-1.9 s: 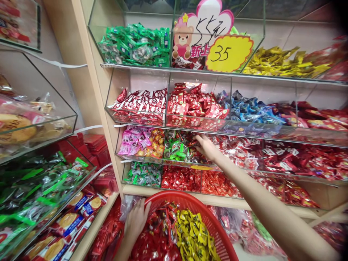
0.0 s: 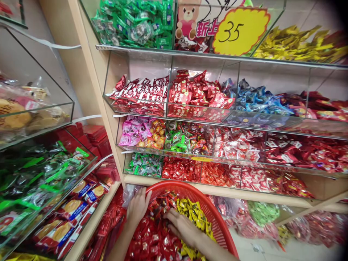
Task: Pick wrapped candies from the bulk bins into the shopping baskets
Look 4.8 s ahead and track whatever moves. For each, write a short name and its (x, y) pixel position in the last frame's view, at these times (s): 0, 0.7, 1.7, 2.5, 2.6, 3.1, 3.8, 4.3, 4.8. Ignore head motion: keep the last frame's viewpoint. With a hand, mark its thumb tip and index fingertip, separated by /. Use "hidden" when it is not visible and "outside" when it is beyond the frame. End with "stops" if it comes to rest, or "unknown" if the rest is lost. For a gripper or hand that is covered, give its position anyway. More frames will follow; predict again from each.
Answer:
red plastic basket of candies: (176, 228) (175, 228) (174, 222) (174, 222) (174, 222) (175, 224) stops
right hand: (172, 226)/(163, 219) (167, 224)/(167, 215) (201, 149)/(201, 146) (203, 148)/(202, 148) (203, 147)/(202, 148) (201, 147)/(201, 147) (202, 146)/(202, 148) (205, 141)/(203, 144) (204, 144)/(202, 145)

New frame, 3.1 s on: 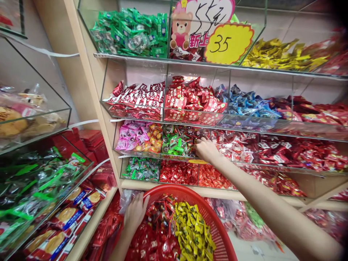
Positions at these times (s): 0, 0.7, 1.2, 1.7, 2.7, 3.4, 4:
handful of dark red wrapped candies: (195, 146) (196, 148) (198, 145) (196, 148) (207, 139) (176, 207) (169, 202)
right hand: (197, 149)/(198, 150) (199, 148)/(198, 150) (201, 144)/(200, 147) (200, 147)/(199, 148) (207, 139)/(205, 140) (181, 208)/(178, 212) (174, 210)/(172, 214)

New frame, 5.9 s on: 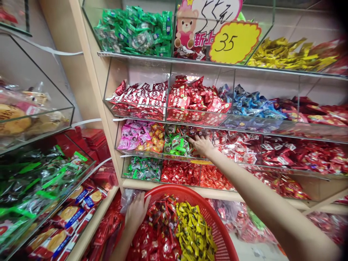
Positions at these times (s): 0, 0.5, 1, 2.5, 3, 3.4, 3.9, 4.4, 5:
red plastic basket of candies: (175, 230) (176, 228) (175, 230) (173, 234) (173, 234) (173, 235) (174, 234) (173, 231) (173, 223)
handful of dark red wrapped candies: hidden hidden (195, 134) (182, 202) (171, 207) (172, 210) hidden hidden hidden
right hand: (193, 152)/(189, 139) (195, 143)/(189, 137) (199, 142)/(193, 136) (184, 209)/(179, 200) (179, 213)/(169, 205) (178, 209)/(176, 200) (166, 212)/(170, 207) (166, 209)/(169, 204) (196, 150)/(195, 150)

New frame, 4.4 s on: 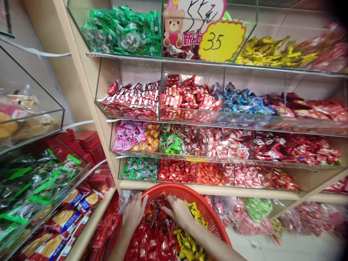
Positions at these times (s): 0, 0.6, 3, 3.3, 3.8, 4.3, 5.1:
red plastic basket of candies: (171, 229) (171, 221) (171, 207) (170, 208) (170, 211) stops
left hand: (146, 197)/(142, 193) (145, 197)/(142, 193) (143, 200)/(142, 194) (141, 202)/(144, 195) (144, 198)/(142, 193) stops
right hand: (164, 208)/(166, 203) (191, 148)/(190, 149) (173, 124)/(174, 124) (181, 123)/(180, 121) (194, 137)/(191, 132) (186, 138)/(188, 137) (184, 125)/(183, 126)

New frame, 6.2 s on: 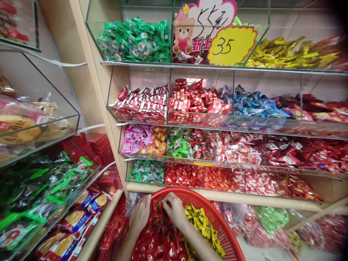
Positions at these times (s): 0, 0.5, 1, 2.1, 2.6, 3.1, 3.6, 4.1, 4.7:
red plastic basket of candies: (181, 231) (179, 225) (178, 224) (180, 233) (182, 237) (181, 237) (181, 239) (180, 236) (179, 230)
dark red wrapped candy: hidden hidden hidden (202, 147) (179, 194) (164, 196) (168, 195) (159, 197) hidden
right hand: (164, 200)/(162, 206) (172, 193)/(167, 193) (200, 152)/(204, 147) (203, 147)/(204, 146) (182, 189)/(182, 191) (160, 196)/(162, 197) (165, 197)/(165, 194) (158, 201)/(155, 192) (199, 144)/(203, 139)

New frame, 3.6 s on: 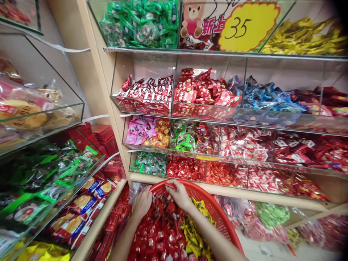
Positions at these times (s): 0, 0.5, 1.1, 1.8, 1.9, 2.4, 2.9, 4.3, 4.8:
red plastic basket of candies: (181, 227) (180, 224) (179, 219) (180, 220) (180, 220) (181, 224) (181, 226) (180, 224) (178, 218)
dark red wrapped candy: (169, 186) (160, 188) hidden hidden hidden hidden hidden hidden hidden
dark red wrapped candy: hidden hidden hidden hidden hidden (201, 134) (212, 135) (172, 196) hidden
right hand: (167, 187)/(167, 185) (159, 191)/(157, 182) (203, 138)/(208, 133) (194, 140)/(201, 135) (196, 139)/(201, 134) (202, 136)/(201, 133) (212, 137)/(210, 131) (175, 205)/(173, 188) (206, 150)/(202, 143)

